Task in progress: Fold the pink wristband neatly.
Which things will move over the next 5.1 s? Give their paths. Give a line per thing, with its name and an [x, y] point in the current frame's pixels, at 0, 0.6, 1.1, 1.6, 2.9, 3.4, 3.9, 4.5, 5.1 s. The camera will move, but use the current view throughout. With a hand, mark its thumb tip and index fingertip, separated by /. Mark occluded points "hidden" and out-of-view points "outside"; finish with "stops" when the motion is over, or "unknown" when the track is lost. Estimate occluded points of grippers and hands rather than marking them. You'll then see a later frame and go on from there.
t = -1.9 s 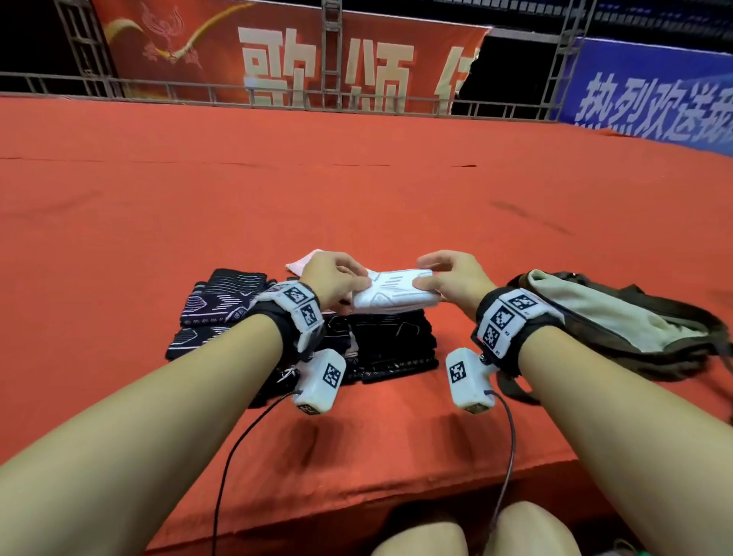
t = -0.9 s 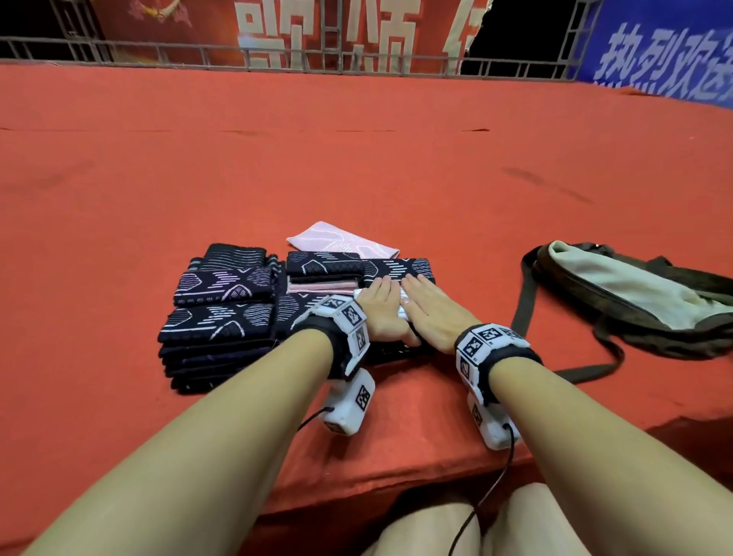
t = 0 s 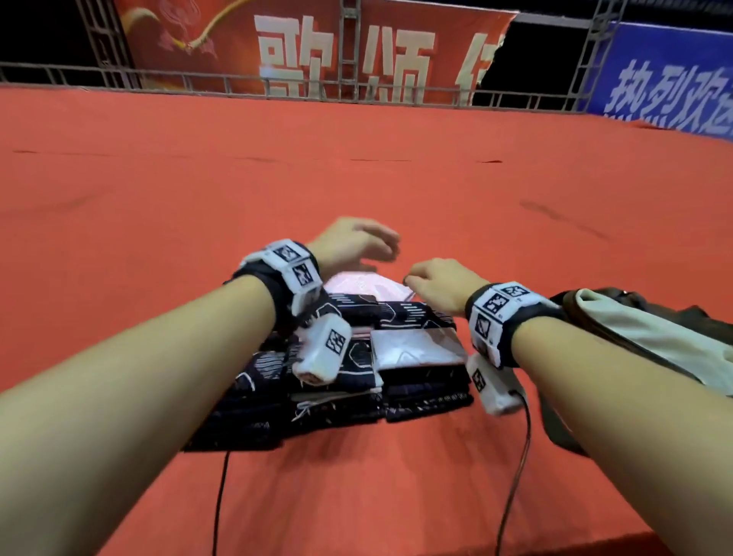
pink wristband: [366, 285] [351, 277] [365, 238] [359, 210] [375, 335] [398, 315] [397, 295] [402, 294] [429, 282]
left hand: [385, 255]/[396, 246] [368, 302]/[350, 288] [376, 285]/[353, 286] [339, 204]/[346, 216] [354, 273]/[355, 281] [383, 306]/[376, 286] [347, 267]/[372, 271] [380, 295]/[389, 264] [409, 266]/[421, 260]
right hand: [409, 277]/[408, 290] [386, 298]/[399, 296] [386, 219]/[383, 217] [395, 203]/[382, 193] [422, 290]/[394, 279] [418, 284]/[411, 277] [430, 299]/[418, 277] [416, 273]/[412, 293] [448, 267]/[455, 271]

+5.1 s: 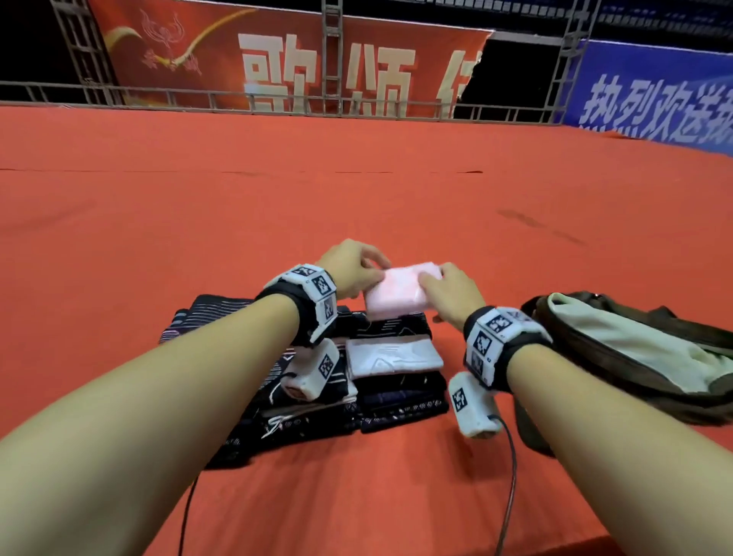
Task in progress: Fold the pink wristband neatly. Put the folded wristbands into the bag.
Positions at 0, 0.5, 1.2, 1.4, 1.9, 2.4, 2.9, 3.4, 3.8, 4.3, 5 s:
pink wristband: [401, 290] [395, 305] [374, 321] stops
olive bag with pale lining: [639, 353] [639, 353] [639, 353] [639, 353] [639, 353] [639, 353] [639, 353] [639, 353] [639, 353] [664, 347] [562, 369]
left hand: [382, 274]/[393, 269] [377, 286]/[366, 290] [377, 326]/[365, 300] [373, 328]/[363, 300] [372, 330]/[363, 300] [372, 328]/[365, 300] [370, 330]/[364, 300] [370, 330]/[365, 299] [375, 331]/[369, 305] [549, 283]/[517, 283] [487, 336]/[488, 317]
right hand: [421, 274]/[428, 278] [416, 295]/[418, 306] [382, 321]/[392, 303] [380, 320]/[391, 305] [378, 320]/[383, 300] [380, 320]/[385, 303] [380, 320]/[383, 304] [378, 323]/[382, 308] [377, 321]/[382, 304] [558, 339]/[552, 312] [507, 350]/[514, 358]

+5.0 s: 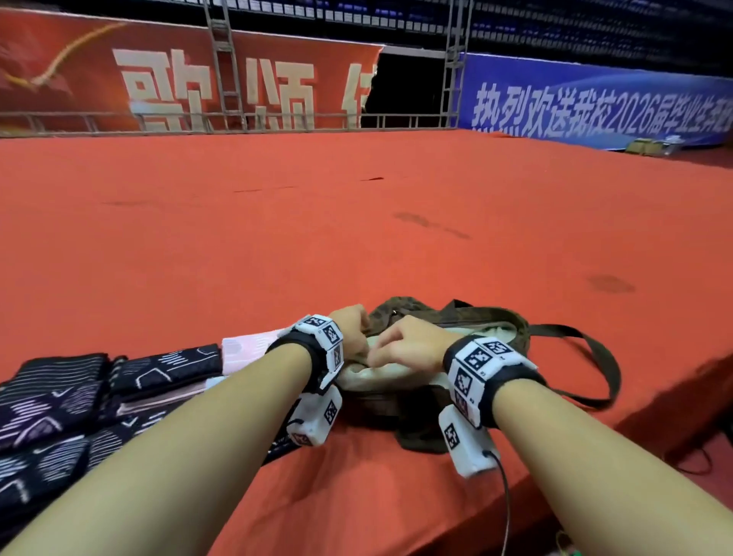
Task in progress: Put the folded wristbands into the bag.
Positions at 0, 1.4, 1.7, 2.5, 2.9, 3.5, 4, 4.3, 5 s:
olive bag with pale lining: [429, 367] [378, 331] [378, 331] [378, 331] [378, 331] [378, 331] [378, 331] [402, 364] [400, 358]
stack of black striped wristbands: [60, 373] [60, 373] [70, 375] [50, 319] [131, 284] [341, 294] [363, 325] [351, 329] [365, 308]
left hand: [363, 348]/[365, 327] [85, 369]/[68, 377] [61, 382]/[31, 403] [42, 304]/[27, 265] [130, 257]/[134, 202] [325, 265]/[333, 245] [343, 296]/[348, 279] [321, 318]/[327, 319] [335, 298]/[335, 291]
right hand: [371, 361]/[375, 368] [78, 347]/[123, 343] [79, 361]/[130, 357] [90, 324]/[125, 316] [136, 291]/[141, 272] [354, 282]/[344, 263] [379, 326]/[371, 308] [351, 366]/[357, 306] [365, 335]/[376, 283]

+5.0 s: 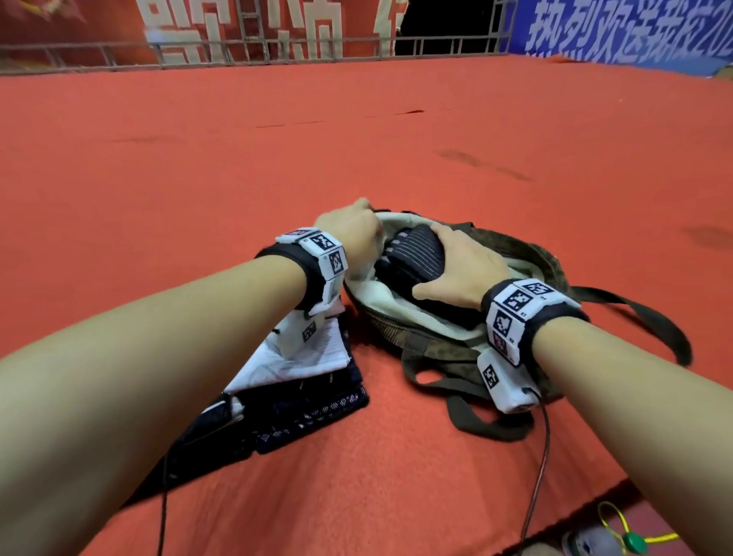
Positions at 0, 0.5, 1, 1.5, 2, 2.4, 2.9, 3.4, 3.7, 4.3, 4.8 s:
olive bag with pale lining: [458, 321] [446, 315] [440, 299] [443, 306] [435, 314] stops
stack of black striped wristbands: [415, 259] [394, 273] [397, 262] [386, 267] [416, 252] stops
stack of purple-patterned dark wristbands: [51, 376] [51, 376] [51, 376] [51, 376] [51, 376] [51, 376] [51, 376] [54, 382] [41, 387] outside [140, 276]
left hand: [377, 246]/[376, 237] [358, 251]/[369, 216] [361, 248]/[380, 208] [359, 262]/[374, 227] [320, 222]/[329, 206] [162, 293]/[163, 279] [63, 392]/[72, 357] [61, 402]/[47, 387] [50, 417]/[49, 393] outside [165, 294]/[173, 228]
right hand: [414, 292]/[428, 228] [418, 295]/[385, 254] [414, 280]/[388, 246] [397, 274]/[380, 259] [395, 266]/[369, 250] [158, 329]/[178, 301] outside/[69, 366] outside/[70, 369] outside/[68, 370] outside/[12, 354] [152, 283]/[138, 168]

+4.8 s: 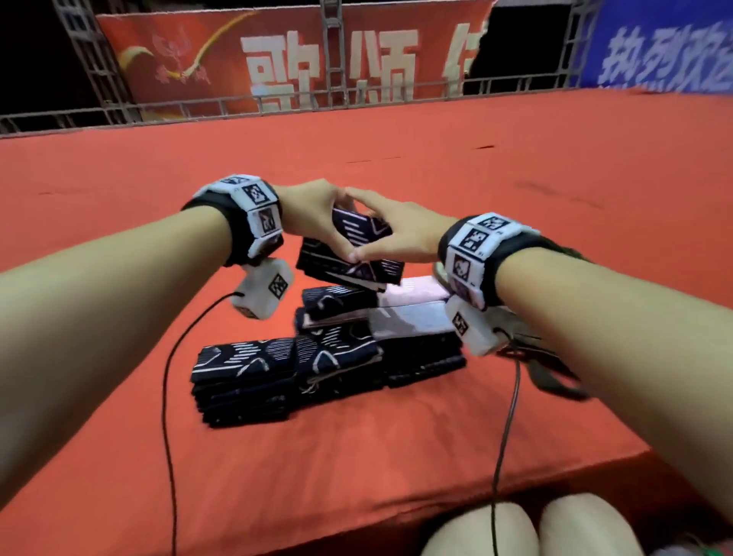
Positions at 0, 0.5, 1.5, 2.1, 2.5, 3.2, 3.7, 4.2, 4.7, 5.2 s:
olive bag with pale lining: [533, 338] [533, 338] [533, 338] [545, 309] [542, 315] [532, 295] stops
stack of purple-patterned dark wristbands: [353, 250] [494, 253] [514, 287] [512, 299] [510, 289] [502, 294] [492, 289] [480, 281] stops
left hand: [359, 263]/[353, 228] [511, 233]/[494, 209] [519, 286]/[515, 252] [514, 291]/[523, 288] [512, 301]/[520, 274] [504, 275]/[490, 267] [488, 258]/[470, 268] [485, 251]/[470, 265] [496, 263]/[481, 276] [498, 263]/[484, 254]
right hand: [355, 256]/[346, 191] [515, 248]/[505, 242] [535, 345]/[537, 272] [539, 321]/[544, 312] [543, 330]/[538, 325] [496, 322]/[511, 279] [499, 314]/[511, 287] [472, 299]/[502, 264] [478, 311]/[500, 279] [462, 305]/[502, 265]

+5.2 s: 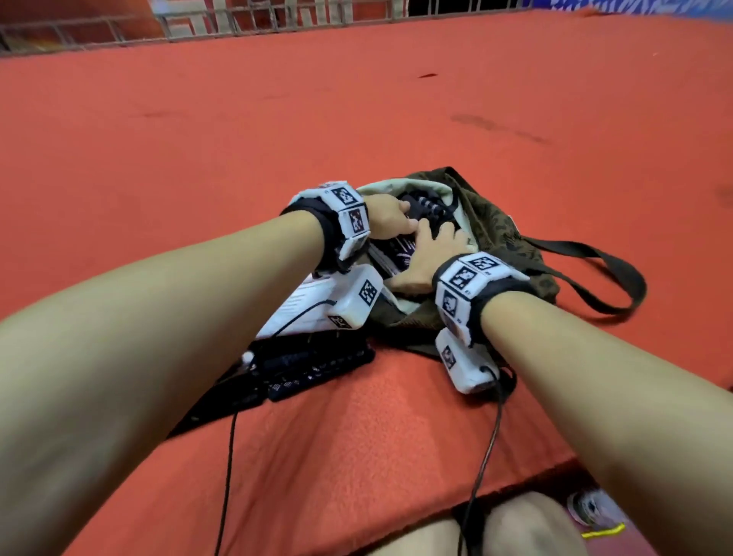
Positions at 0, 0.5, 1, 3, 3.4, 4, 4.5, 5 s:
olive bag with pale lining: [458, 254] [458, 254] [458, 254] [458, 254] [458, 254] [473, 278] [447, 285] [455, 277]
stack of white-patterned black wristbands: hidden [42, 422] [56, 434] [464, 216] [468, 237] [462, 220] [439, 229] [459, 242]
left hand: [418, 221]/[405, 209] [210, 211]/[204, 211] [65, 419]/[81, 407] [430, 265]/[398, 197] [459, 242]/[476, 182] [490, 252]/[480, 224] [411, 201]/[404, 175] [203, 282]/[176, 255]
right hand: [378, 277]/[429, 221] [253, 262]/[280, 229] [42, 411]/[84, 381] [485, 202]/[476, 204] [476, 218]/[480, 224] [497, 238]/[500, 227] [440, 211]/[465, 208] [185, 314]/[211, 261]

